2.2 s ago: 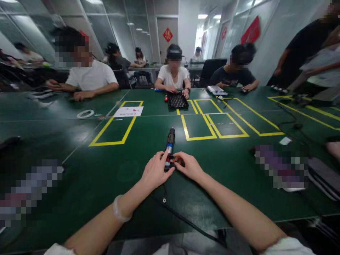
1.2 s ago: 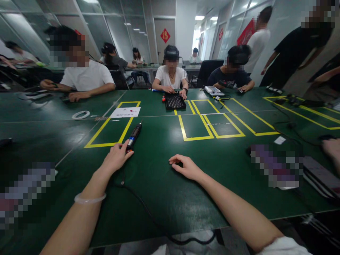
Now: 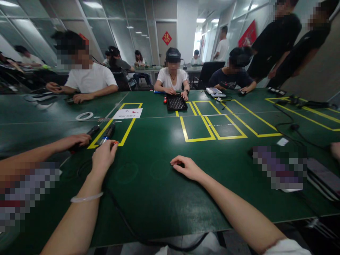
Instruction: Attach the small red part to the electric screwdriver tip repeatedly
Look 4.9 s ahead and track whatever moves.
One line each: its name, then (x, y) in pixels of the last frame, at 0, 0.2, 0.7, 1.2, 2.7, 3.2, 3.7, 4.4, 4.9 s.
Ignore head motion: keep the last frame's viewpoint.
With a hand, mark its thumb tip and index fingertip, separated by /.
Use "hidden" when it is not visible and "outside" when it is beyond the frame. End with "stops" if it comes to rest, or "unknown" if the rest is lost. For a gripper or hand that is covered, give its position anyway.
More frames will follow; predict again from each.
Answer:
black and blue corded electric screwdriver: (107, 137) (107, 137) (107, 137) (107, 137) (106, 140) (119, 138) (160, 145) (173, 150) (173, 149)
small red part: (116, 144) (152, 152) (170, 167) (169, 167) (171, 165) (170, 165) (173, 161) (174, 163) (169, 165)
left hand: (118, 145)/(116, 144) (151, 154)/(154, 151) (169, 169)/(173, 157) (169, 168)/(170, 164) (110, 152)/(103, 145) (124, 151)/(117, 145) (161, 162)/(157, 149) (172, 169)/(172, 154) (171, 166)/(170, 151)

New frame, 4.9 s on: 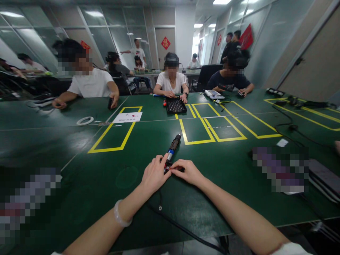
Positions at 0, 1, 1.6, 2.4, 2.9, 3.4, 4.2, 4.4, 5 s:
black and blue corded electric screwdriver: (171, 153) (109, 145) (107, 144) (105, 148) (105, 148) (105, 148) (106, 146) (108, 145) (156, 150)
small red part: (168, 169) hidden (106, 152) (170, 173) (171, 171) (169, 170) (169, 170) (169, 169) (171, 167)
left hand: (171, 170)/(169, 155) (109, 155)/(102, 149) (111, 154)/(106, 155) (168, 176)/(173, 161) (169, 173)/(170, 172) (166, 167)/(167, 164) (109, 157)/(101, 154) (113, 158)/(106, 154) (159, 165)/(154, 154)

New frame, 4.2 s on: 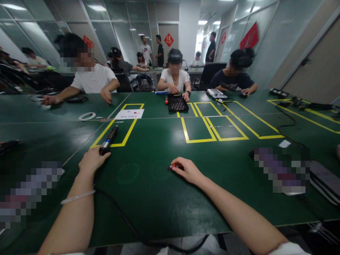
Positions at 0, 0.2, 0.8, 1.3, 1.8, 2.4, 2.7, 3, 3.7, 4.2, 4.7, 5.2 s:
black and blue corded electric screwdriver: (108, 141) (110, 141) (158, 147) (171, 151) (171, 152) (171, 151) (171, 152) (172, 151) (124, 139) (102, 141) stops
small red part: (171, 167) (171, 166) (172, 164) (173, 165) (173, 165) (173, 166) (171, 167) (169, 166) hidden hidden (157, 157) (172, 168)
left hand: (111, 152)/(103, 149) (115, 154)/(108, 149) (160, 162)/(155, 151) (170, 169)/(168, 156) (171, 170)/(169, 156) (171, 170)/(169, 155) (172, 170)/(170, 155) (171, 168)/(170, 153) (123, 151)/(118, 141) (105, 151)/(99, 150) (155, 159)/(158, 154) (169, 170)/(173, 162)

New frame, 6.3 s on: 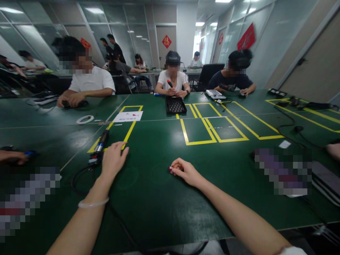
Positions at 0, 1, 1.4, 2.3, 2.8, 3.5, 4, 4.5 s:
black and blue corded electric screwdriver: (100, 146) (123, 144) (159, 151) (172, 156) (170, 152) (114, 143) (111, 144) (109, 146)
small red part: (171, 169) (171, 169) (170, 168) (170, 170) hidden hidden (109, 155) (143, 153)
left hand: (128, 149)/(126, 144) (128, 157)/(121, 149) (160, 169)/(158, 153) (172, 173)/(170, 157) (166, 169)/(168, 155) (114, 154)/(110, 146) (112, 156)/(106, 153) (142, 156)/(143, 154)

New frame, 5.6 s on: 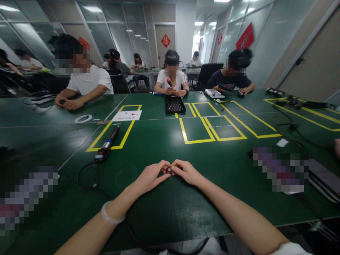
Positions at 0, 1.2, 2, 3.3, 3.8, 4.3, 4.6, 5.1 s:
black and blue corded electric screwdriver: (108, 144) (112, 142) (167, 154) (146, 143) (106, 143) stops
small red part: (169, 169) (169, 169) (172, 166) hidden hidden (109, 145) (158, 160) (169, 169)
left hand: (170, 174)/(171, 169) (119, 155)/(111, 149) (167, 172)/(167, 156) (144, 157)/(143, 145) (106, 154)/(100, 146) (115, 147)/(112, 146) (157, 162)/(160, 156) (167, 173)/(171, 161)

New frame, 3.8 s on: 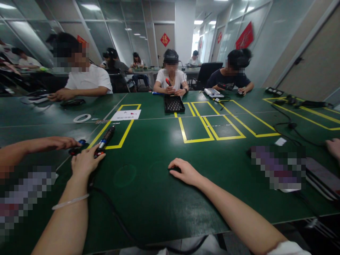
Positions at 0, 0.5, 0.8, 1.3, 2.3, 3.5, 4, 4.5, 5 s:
black and blue corded electric screwdriver: (104, 142) (104, 141) (104, 141) (104, 141) (104, 141) (149, 147) (165, 154) (164, 153) (154, 146)
small red part: hidden (108, 144) (157, 159) (167, 168) (168, 166) (170, 162) (170, 165) (167, 166) hidden
left hand: (105, 153)/(99, 146) (113, 146)/(111, 145) (155, 161)/(159, 155) (165, 172)/(169, 160) (122, 149)/(115, 141) (153, 163)/(150, 148) (168, 173)/(168, 156) (168, 169)/(166, 153) (153, 161)/(152, 148)
right hand: (172, 173)/(169, 170) (171, 172)/(169, 170) (171, 172)/(168, 168) (169, 171)/(167, 169) (170, 168)/(169, 165) (172, 164)/(173, 161) (173, 169)/(172, 166) (170, 170)/(170, 168) (171, 171)/(169, 168)

